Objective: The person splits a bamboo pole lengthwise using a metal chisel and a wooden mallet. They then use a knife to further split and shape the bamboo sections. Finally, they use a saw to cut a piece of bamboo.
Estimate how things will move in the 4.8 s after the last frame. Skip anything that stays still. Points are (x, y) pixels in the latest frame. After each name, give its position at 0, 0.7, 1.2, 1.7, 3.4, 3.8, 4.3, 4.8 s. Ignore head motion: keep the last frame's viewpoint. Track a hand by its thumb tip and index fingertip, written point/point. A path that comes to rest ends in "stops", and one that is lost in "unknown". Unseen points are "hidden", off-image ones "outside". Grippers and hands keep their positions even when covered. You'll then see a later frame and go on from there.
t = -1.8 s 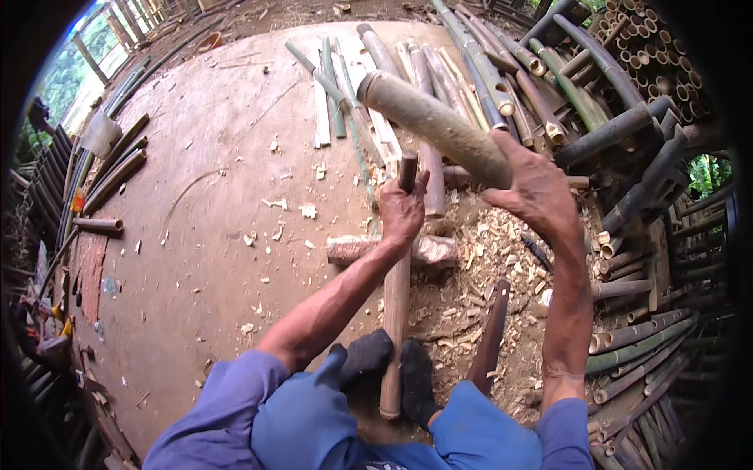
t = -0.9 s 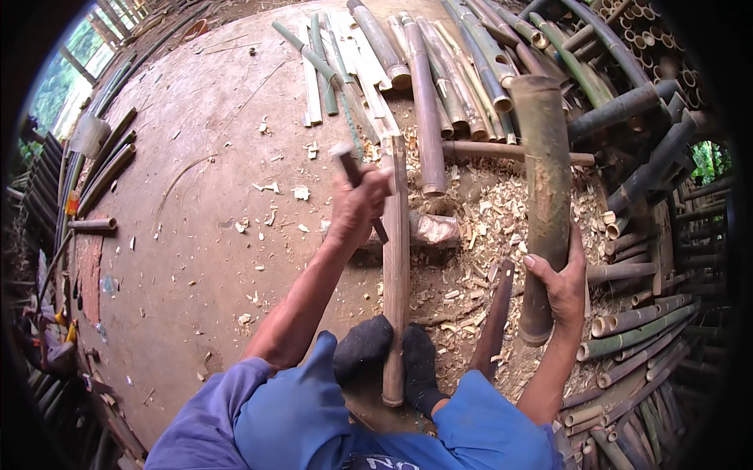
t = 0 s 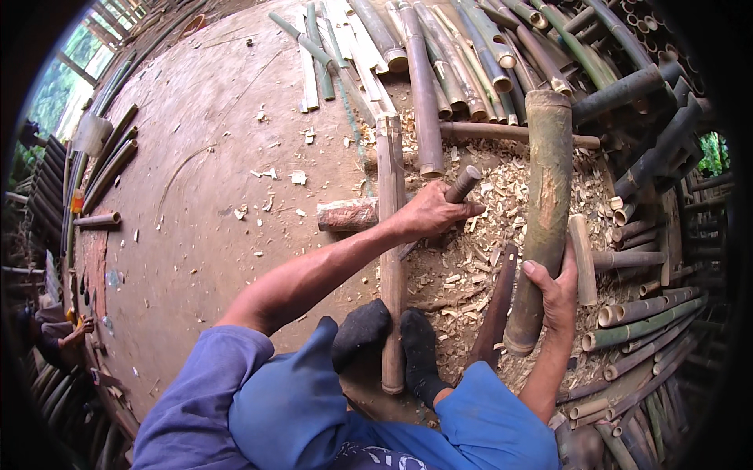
thick bamboo mallet: (545, 217) (565, 226) (544, 222) (432, 212) (425, 76) (553, 117) (534, 236) (518, 332)
metal chisel: (438, 214) (430, 196) (455, 245) (326, 163) (391, 133) (341, 152) (326, 165) (308, 253)
left hand: (481, 210)/(452, 220) (466, 195)/(449, 207) (475, 261)/(481, 249) (303, 126)/(324, 129) (414, 105)/(413, 123) (334, 120)/(336, 133) (321, 130)/(329, 144) (323, 263)/(317, 265)
right hand: (531, 261)/(550, 225) (527, 274)/(553, 211) (533, 267)/(558, 225) (510, 261)/(534, 222) (475, 156)/(481, 69) (516, 184)/(561, 117) (530, 263)/(555, 248) (505, 336)/(516, 318)

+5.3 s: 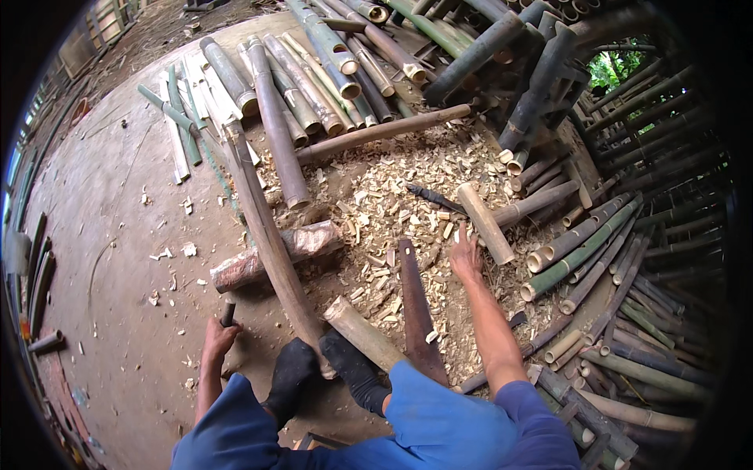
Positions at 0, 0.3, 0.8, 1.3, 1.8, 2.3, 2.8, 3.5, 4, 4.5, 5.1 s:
metal chisel: (225, 325) (232, 322) (226, 316) (221, 314) (223, 305) (319, 309) (434, 247) (437, 319) stops
brown bamboo pole: (271, 249) (271, 249) (271, 249) (271, 249) (271, 249) (271, 249) (271, 249) (286, 283) stops
left hand: (239, 327)/(236, 330) (243, 326)/(241, 328) (239, 318)/(236, 321) (234, 315)/(230, 323) (242, 293)/(241, 295) (335, 302)/(343, 296) (227, 210)/(227, 213) (312, 291)/(275, 274) (272, 263)/(260, 264) (254, 211)/(257, 216) (274, 195)/(273, 206)
right hand: (456, 244)/(465, 223) (461, 242)/(465, 231) (609, 235)/(648, 219) (424, 304)/(424, 297) (430, 273)/(429, 274) (330, 338)/(325, 323) (443, 275)/(443, 271) (431, 273)/(431, 265) (252, 169)/(260, 176) stops

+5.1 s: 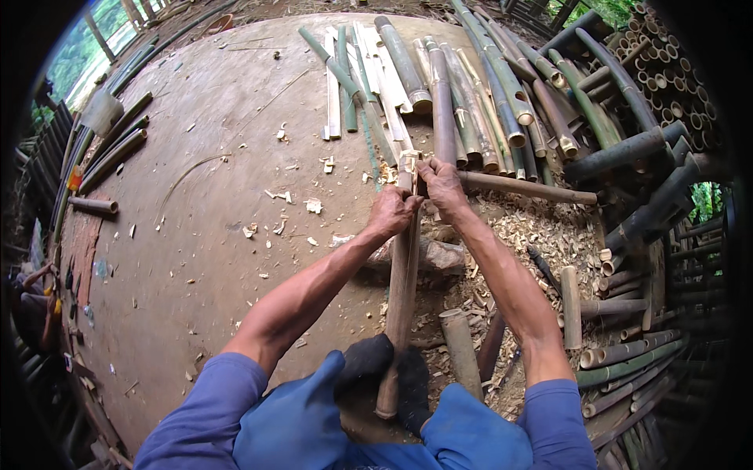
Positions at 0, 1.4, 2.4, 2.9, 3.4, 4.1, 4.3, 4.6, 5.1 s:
brown bamboo pole: (404, 280) (404, 281) (403, 281) (401, 281) (402, 280) (401, 284) (399, 282) (401, 277) (399, 244)
long thin bamboo strip: hidden hidden hidden (420, 241) (423, 249) (417, 254) (418, 255) (427, 254) (414, 216)
left hand: (420, 199)/(412, 207) (419, 202)/(413, 207) (413, 219)/(416, 213) (422, 223)/(425, 221) (428, 263)/(415, 265) (423, 268)/(408, 265) (421, 292)/(406, 290) (423, 305)/(408, 307) (420, 229)/(411, 234)
right hand: (413, 160)/(414, 174) (419, 159)/(413, 179) (412, 157)/(406, 179) (430, 155)/(419, 178) (442, 154)/(432, 180) (418, 232)/(414, 246) (420, 228)/(417, 247) (426, 246)/(424, 263) (416, 179)/(417, 177)

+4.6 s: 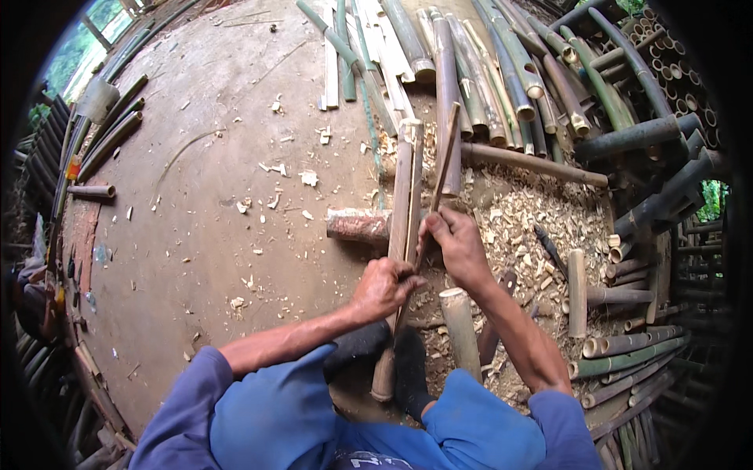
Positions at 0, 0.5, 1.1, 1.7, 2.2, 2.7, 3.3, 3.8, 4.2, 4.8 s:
brown bamboo pole: (401, 253) (401, 215) (419, 208) (404, 210) stops
long thin bamboo strip: (428, 229) (416, 188) (439, 186) (418, 185) (420, 183) (427, 185) (424, 141) (562, 51) hidden hidden
left hand: (424, 284)/(408, 285) (423, 202)/(413, 207) (430, 244)/(412, 237) (407, 244)/(401, 242) (413, 256)/(404, 254) (420, 242)/(422, 271) (430, 136)/(442, 183) (402, 168)/(408, 175) (363, 228)/(360, 224) (376, 165)/(375, 169)
right hand: (428, 219)/(425, 238) (418, 148)/(421, 147) (438, 159)/(433, 173) (412, 168)/(411, 181) (417, 180)/(414, 198) (423, 176)/(421, 196) (439, 249)/(430, 248) (570, 82)/(559, 85) (492, 264)/(496, 268) (522, 312)/(523, 317)

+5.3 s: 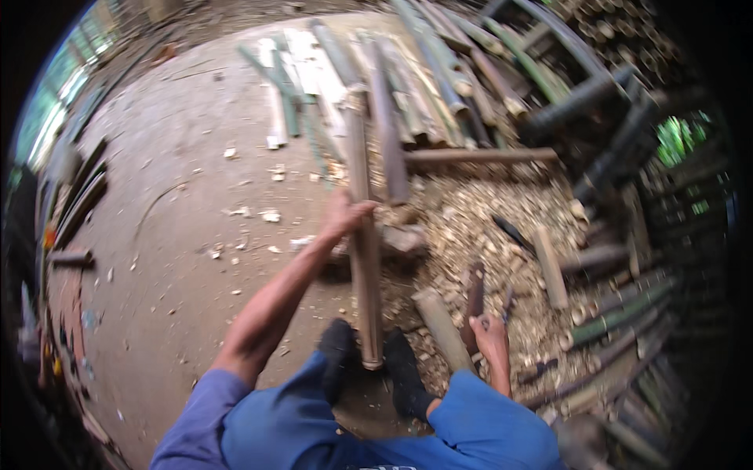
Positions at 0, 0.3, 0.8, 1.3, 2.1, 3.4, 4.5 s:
brown bamboo pole: (364, 229) (364, 285) (368, 302) stops
curved knife with wooden handle: (535, 370) (548, 362) (544, 371) (450, 257) (357, 233) (347, 237) (345, 235)
left hand: (371, 207)/(355, 205) (376, 288)/(361, 274) (386, 325)/(367, 307) (380, 290)/(356, 281) (385, 291)/(362, 280) stops
right hand: (471, 321)/(479, 325) (524, 350)/(525, 355) (540, 361)/(539, 366) (461, 259)/(457, 243) (378, 225)/(376, 233) (368, 215)/(370, 219) (370, 252)/(378, 220)

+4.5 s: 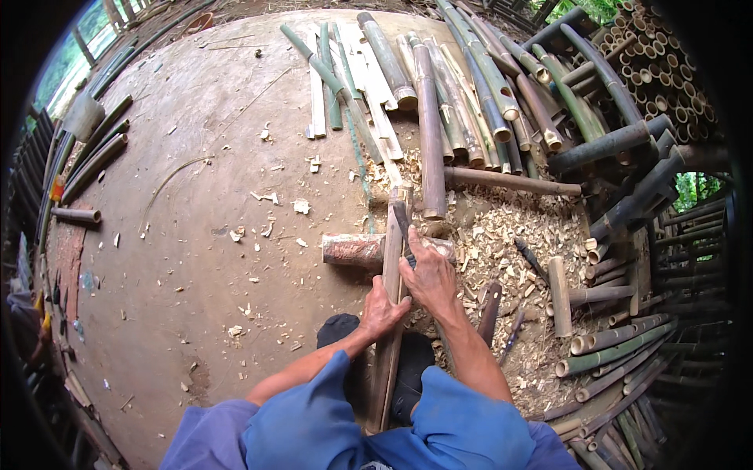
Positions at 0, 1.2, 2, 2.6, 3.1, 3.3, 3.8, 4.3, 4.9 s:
curved knife with wooden handle: (408, 244) (424, 251) (415, 245) (425, 320) (421, 334) (419, 332) (411, 295) (419, 259) (425, 315)
right hand: (405, 259)/(416, 227) (422, 235)/(421, 231) (416, 228)/(409, 227) (429, 306)/(419, 296) (424, 317)/(410, 307) (423, 316)/(410, 307) (416, 279)/(406, 273) (422, 242)/(412, 237) (424, 319)/(423, 295)

